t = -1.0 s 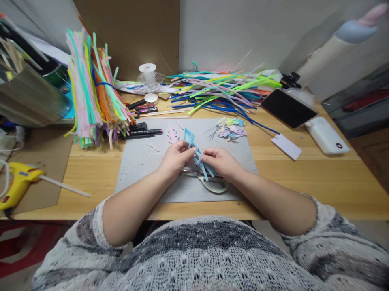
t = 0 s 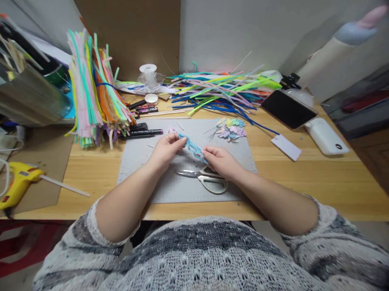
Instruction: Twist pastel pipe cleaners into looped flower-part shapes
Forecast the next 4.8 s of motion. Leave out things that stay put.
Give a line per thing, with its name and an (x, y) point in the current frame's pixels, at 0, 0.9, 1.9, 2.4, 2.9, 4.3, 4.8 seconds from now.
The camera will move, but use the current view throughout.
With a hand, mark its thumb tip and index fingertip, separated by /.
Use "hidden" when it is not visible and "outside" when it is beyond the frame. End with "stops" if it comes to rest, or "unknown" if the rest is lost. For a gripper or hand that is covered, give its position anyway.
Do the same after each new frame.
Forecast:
light blue looped pipe cleaner piece: (196, 151) (199, 157) (201, 151) (198, 150) (198, 142) stops
left hand: (189, 140)/(185, 142) (194, 149)/(190, 150) (190, 142)/(184, 143) (190, 140)/(184, 141) (192, 141)/(186, 135) (202, 152)/(198, 154) (203, 152)/(193, 151)
right hand: (200, 152)/(203, 160) (200, 160)/(195, 159) (206, 150)/(207, 157) (205, 152)/(208, 161) (203, 149)/(206, 155) (199, 153)/(199, 154) (199, 154)/(203, 153)

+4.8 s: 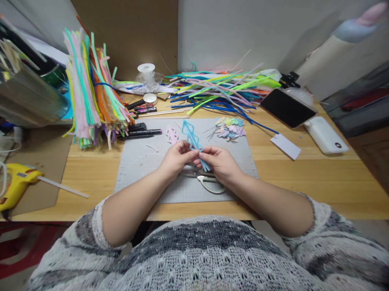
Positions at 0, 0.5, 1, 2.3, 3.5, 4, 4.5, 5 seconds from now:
light blue looped pipe cleaner piece: (195, 144) (196, 143) (201, 154) (196, 158) (200, 142) (195, 141) (193, 146) (193, 144)
left hand: (202, 152)/(191, 151) (203, 154)/(199, 159) (202, 164)/(198, 169) (192, 161)/(189, 161) (200, 153)/(192, 157) (198, 149)/(190, 155) (201, 155)/(194, 163) (200, 153)/(194, 157)
right hand: (198, 154)/(201, 153) (197, 157)/(205, 155) (211, 139)/(210, 137) (200, 161)/(198, 161) (193, 162)/(198, 167) (189, 162)/(189, 168) (198, 160)/(199, 172) (195, 160)/(198, 171)

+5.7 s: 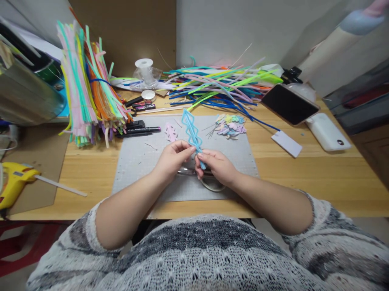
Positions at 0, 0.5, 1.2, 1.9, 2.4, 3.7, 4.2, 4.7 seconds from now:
light blue looped pipe cleaner piece: (194, 137) (193, 138) (191, 140) (191, 141) (192, 141) (188, 141) (195, 147) (204, 145)
left hand: (197, 149)/(191, 152) (196, 149)/(192, 153) (200, 151)/(196, 158) (200, 151)/(193, 160) (200, 152)/(194, 161) (197, 150)/(190, 157) (202, 157)/(197, 162) (199, 152)/(196, 155)
right hand: (196, 155)/(198, 166) (196, 155)/(197, 166) (195, 158)/(198, 170) (200, 156)/(197, 156) (201, 157)/(197, 157) (200, 152)/(197, 152) (201, 150)/(201, 145) (207, 140)/(207, 143)

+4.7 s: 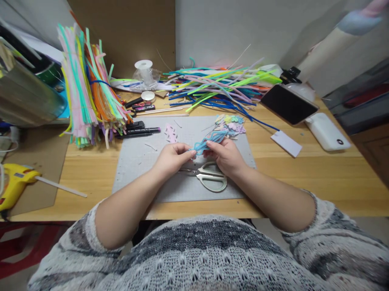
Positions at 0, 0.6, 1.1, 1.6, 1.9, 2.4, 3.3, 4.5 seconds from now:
right hand: (206, 141)/(207, 144) (206, 138)/(208, 144) (201, 144)/(203, 149) (198, 151)/(197, 151) (199, 153)/(199, 152) (200, 154)/(200, 153) (199, 151)/(203, 152) (202, 148)/(206, 149)

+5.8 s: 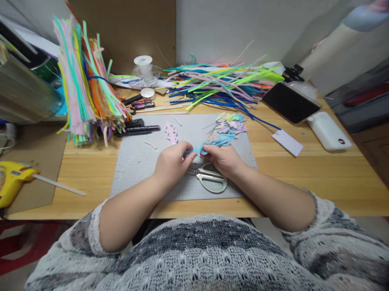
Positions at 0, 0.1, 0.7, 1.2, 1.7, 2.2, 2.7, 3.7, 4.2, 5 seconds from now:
light blue looped pipe cleaner piece: (209, 145) (209, 145) (209, 145) (209, 147) (197, 138) (198, 138) (198, 138) (197, 137) (195, 139) (192, 138)
left hand: (192, 153)/(192, 150) (193, 153)/(193, 152) (199, 154)/(195, 155) (204, 161)/(197, 157) (195, 148)/(191, 148) (196, 150)/(192, 150) stops
right hand: (203, 146)/(206, 148) (203, 146)/(206, 145) (201, 147)/(205, 149) (199, 151)/(202, 152) (201, 146)/(204, 146) (194, 152)/(197, 158) (196, 149)/(199, 158) (196, 151)/(201, 157) (197, 152)/(201, 152) (198, 153)/(196, 153)

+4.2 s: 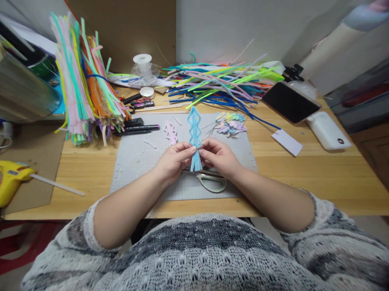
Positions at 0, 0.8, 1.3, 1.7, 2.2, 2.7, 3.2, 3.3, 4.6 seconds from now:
light blue looped pipe cleaner piece: (195, 138) (192, 137) (194, 137) (195, 137) (191, 141) (189, 142) (186, 144) stops

